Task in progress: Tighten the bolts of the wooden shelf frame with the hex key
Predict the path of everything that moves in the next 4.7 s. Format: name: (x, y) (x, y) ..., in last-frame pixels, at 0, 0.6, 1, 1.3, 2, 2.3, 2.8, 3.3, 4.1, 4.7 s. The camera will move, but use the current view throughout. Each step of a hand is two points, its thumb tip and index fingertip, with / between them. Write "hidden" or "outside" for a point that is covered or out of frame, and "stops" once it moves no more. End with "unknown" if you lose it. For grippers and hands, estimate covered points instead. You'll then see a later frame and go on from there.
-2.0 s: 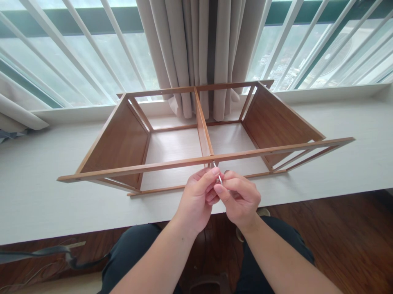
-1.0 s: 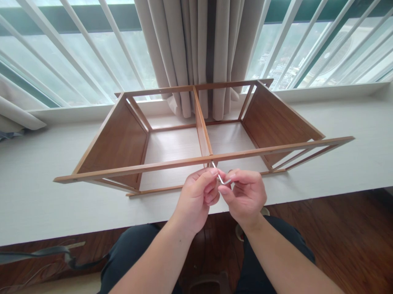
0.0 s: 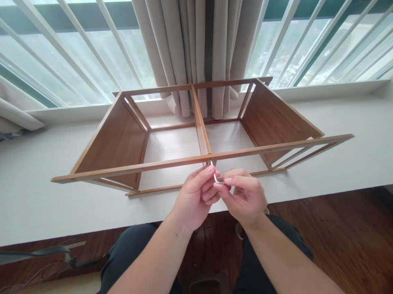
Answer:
left hand: (216, 166)/(218, 178) (219, 165)/(216, 181) (218, 167)/(220, 182) (217, 166)/(220, 180) (218, 165)/(219, 178) (219, 166)/(217, 179) (219, 166)/(213, 184) (218, 166)/(222, 178) (217, 165)/(219, 178) (219, 165)/(211, 182)
right hand: (216, 186)/(225, 184) (209, 188)/(214, 195) (213, 189)/(223, 186) (217, 187)/(230, 180) (214, 185)/(219, 185) (212, 184)/(211, 193) (212, 187)/(214, 194) (214, 188)/(226, 181) (215, 185)/(221, 184) (209, 187)/(212, 196)

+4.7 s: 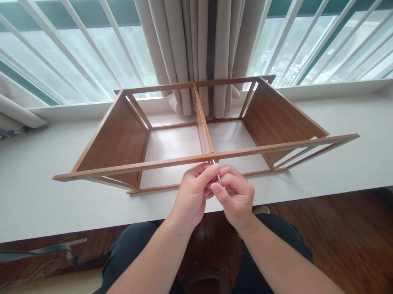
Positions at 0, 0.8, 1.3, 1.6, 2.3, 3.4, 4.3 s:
left hand: (221, 164)/(213, 182) (219, 164)/(223, 177) (219, 163)/(221, 177) (220, 162)/(220, 177) (222, 164)/(215, 182) (218, 164)/(222, 178) (221, 163)/(218, 179)
right hand: (211, 186)/(214, 195) (217, 184)/(229, 176) (217, 184)/(226, 181) (216, 186)/(222, 190) (213, 187)/(213, 199) (216, 185)/(226, 178) (213, 186)/(216, 194)

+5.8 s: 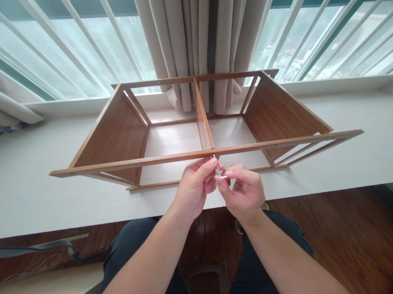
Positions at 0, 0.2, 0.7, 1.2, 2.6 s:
right hand: (216, 180)/(226, 176) (216, 180)/(226, 178) (213, 180)/(216, 188) (217, 178)/(206, 188) (217, 181)/(228, 178)

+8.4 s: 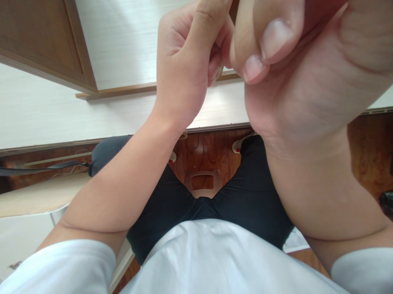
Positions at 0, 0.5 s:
left hand: outside/(219, 61) outside/(206, 64)

